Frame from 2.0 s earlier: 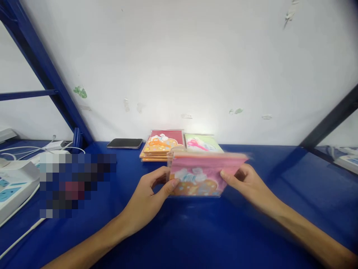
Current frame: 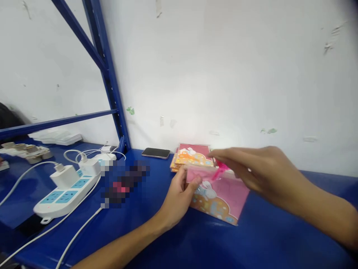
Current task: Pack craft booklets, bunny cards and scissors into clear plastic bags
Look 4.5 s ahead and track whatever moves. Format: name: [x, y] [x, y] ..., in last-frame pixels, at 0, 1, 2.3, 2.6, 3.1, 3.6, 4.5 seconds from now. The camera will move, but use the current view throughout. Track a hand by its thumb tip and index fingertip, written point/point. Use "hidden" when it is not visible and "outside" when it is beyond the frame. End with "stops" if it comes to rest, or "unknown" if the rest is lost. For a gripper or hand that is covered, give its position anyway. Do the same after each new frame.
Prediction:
bagged pink craft booklet with bunny card: [217, 194] [218, 192] [223, 232] stops
pink scissors: hidden [226, 175] [222, 231] stops
left hand: [203, 175]/[201, 164] [202, 177]/[203, 167] [197, 196]/[197, 177] [203, 200]/[204, 190] [202, 200]/[205, 195] [211, 202]/[215, 205] [204, 195]/[205, 205]

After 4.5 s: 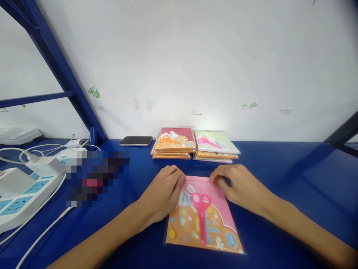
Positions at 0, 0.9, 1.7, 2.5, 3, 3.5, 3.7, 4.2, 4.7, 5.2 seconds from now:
bagged pink craft booklet with bunny card: [202, 213] [202, 213] [193, 171] [176, 134] stops
pink scissors: [201, 211] [202, 211] [193, 170] [177, 133] stops
green butterfly booklet: [215, 142] [215, 142] [215, 142] [216, 143] [216, 143] [245, 146] [240, 178] [219, 208] [219, 209] [203, 189]
white and blue bunny card: [217, 146] [217, 146] [217, 146] [217, 147] [217, 147] [248, 153] [245, 185] [226, 213] [227, 216] [212, 198]
pink scissors: [208, 141] [208, 141] hidden hidden [210, 142] [234, 150] [235, 185] [219, 218] [222, 224] [222, 222]
clear plastic bag: [215, 142] [215, 142] [215, 142] [215, 143] [215, 143] [244, 146] [239, 178] [219, 207] [219, 211] [225, 220]
left hand: [184, 178]/[187, 187] [182, 178]/[185, 177] [158, 148]/[167, 148] [170, 168]/[174, 171] [173, 168]/[175, 173] [174, 168]/[177, 173] [182, 169]/[184, 161] [182, 174]/[186, 173] [194, 186]/[193, 193] [185, 170]/[181, 180]
right hand: [222, 179]/[211, 184] [209, 173]/[214, 179] [210, 168]/[199, 162] [186, 133]/[190, 136] [218, 140]/[229, 147] [248, 136]/[247, 141] [235, 151]/[232, 150] [221, 176]/[222, 178] [220, 180]/[221, 182] [222, 183]/[218, 181]

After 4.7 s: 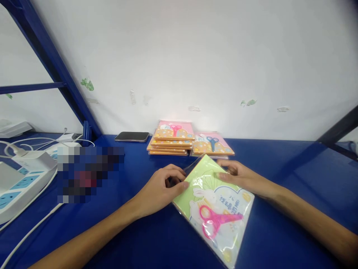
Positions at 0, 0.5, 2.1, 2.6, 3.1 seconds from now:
green butterfly booklet: [214, 205] [199, 185] [207, 179] [201, 184] [197, 185]
white and blue bunny card: [221, 212] [208, 195] [227, 184] [250, 165] [268, 151]
pink scissors: [216, 220] [216, 217] [274, 204] stops
clear plastic bag: [214, 207] [219, 216] [272, 197] stops
left hand: [190, 183]/[188, 189] [181, 167]/[177, 177] [186, 173]/[190, 171] [184, 174]/[188, 175] [178, 175]/[176, 178]
right hand: [216, 177]/[216, 178] [218, 180]/[214, 178] [232, 167]/[241, 188] unknown

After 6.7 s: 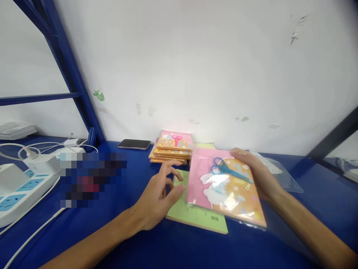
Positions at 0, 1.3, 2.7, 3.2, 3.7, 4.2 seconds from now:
pink ambulance booklet: [224, 185] [218, 185] [192, 175] stops
orange bunny card: [235, 190] [229, 190] [203, 178] [200, 176] stops
blue scissors: [227, 170] [223, 169] [204, 166] [220, 163] [230, 171] [240, 179]
clear plastic bag: [225, 186] [219, 186] [220, 180] [241, 175] [269, 160] [296, 145]
left hand: [185, 185]/[181, 167] [177, 179]/[179, 175] [175, 170]/[176, 175] [180, 173]/[182, 171] stops
right hand: [230, 153]/[234, 163] [227, 156]/[228, 164] [220, 166]/[215, 166] [236, 157]/[232, 156] unknown

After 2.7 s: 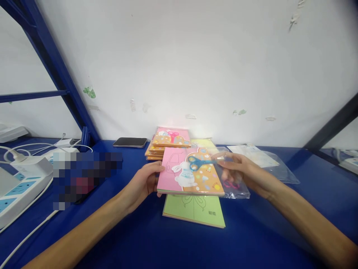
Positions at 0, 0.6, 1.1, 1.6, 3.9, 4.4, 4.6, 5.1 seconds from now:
pink ambulance booklet: [189, 171] [185, 170] [186, 170] [187, 170] hidden [197, 246] stops
orange bunny card: [200, 174] [197, 172] [197, 173] [197, 173] [283, 230] stops
blue scissors: [201, 162] [217, 158] [227, 166] [237, 174] stops
clear plastic bag: [217, 175] [238, 169] [266, 153] [293, 137] [263, 159] stops
left hand: [171, 167]/[172, 172] [175, 170]/[178, 168] stops
right hand: [216, 161]/[212, 161] [233, 151]/[229, 151] unknown

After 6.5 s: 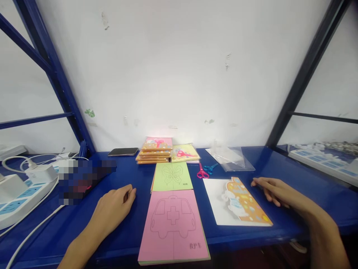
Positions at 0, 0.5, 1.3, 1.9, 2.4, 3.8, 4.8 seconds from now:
pink ambulance booklet: [173, 220] [173, 220] [173, 220] [173, 220] [175, 217] [194, 215] [198, 218]
orange bunny card: [237, 201] [237, 201] [237, 201] [237, 201] [237, 205] [223, 214] [214, 227]
left hand: [134, 188]/[128, 202] [134, 190]/[128, 201] [136, 189]/[132, 198] [152, 196]/[148, 198] [162, 252]/[184, 232] [198, 241]/[213, 227] [197, 233]/[200, 241]
right hand: [251, 178]/[251, 186] [251, 178]/[250, 183] [254, 180]/[250, 181] [237, 172]/[234, 170] [230, 174]/[228, 174] [214, 157]/[212, 167] [196, 178]/[195, 181]

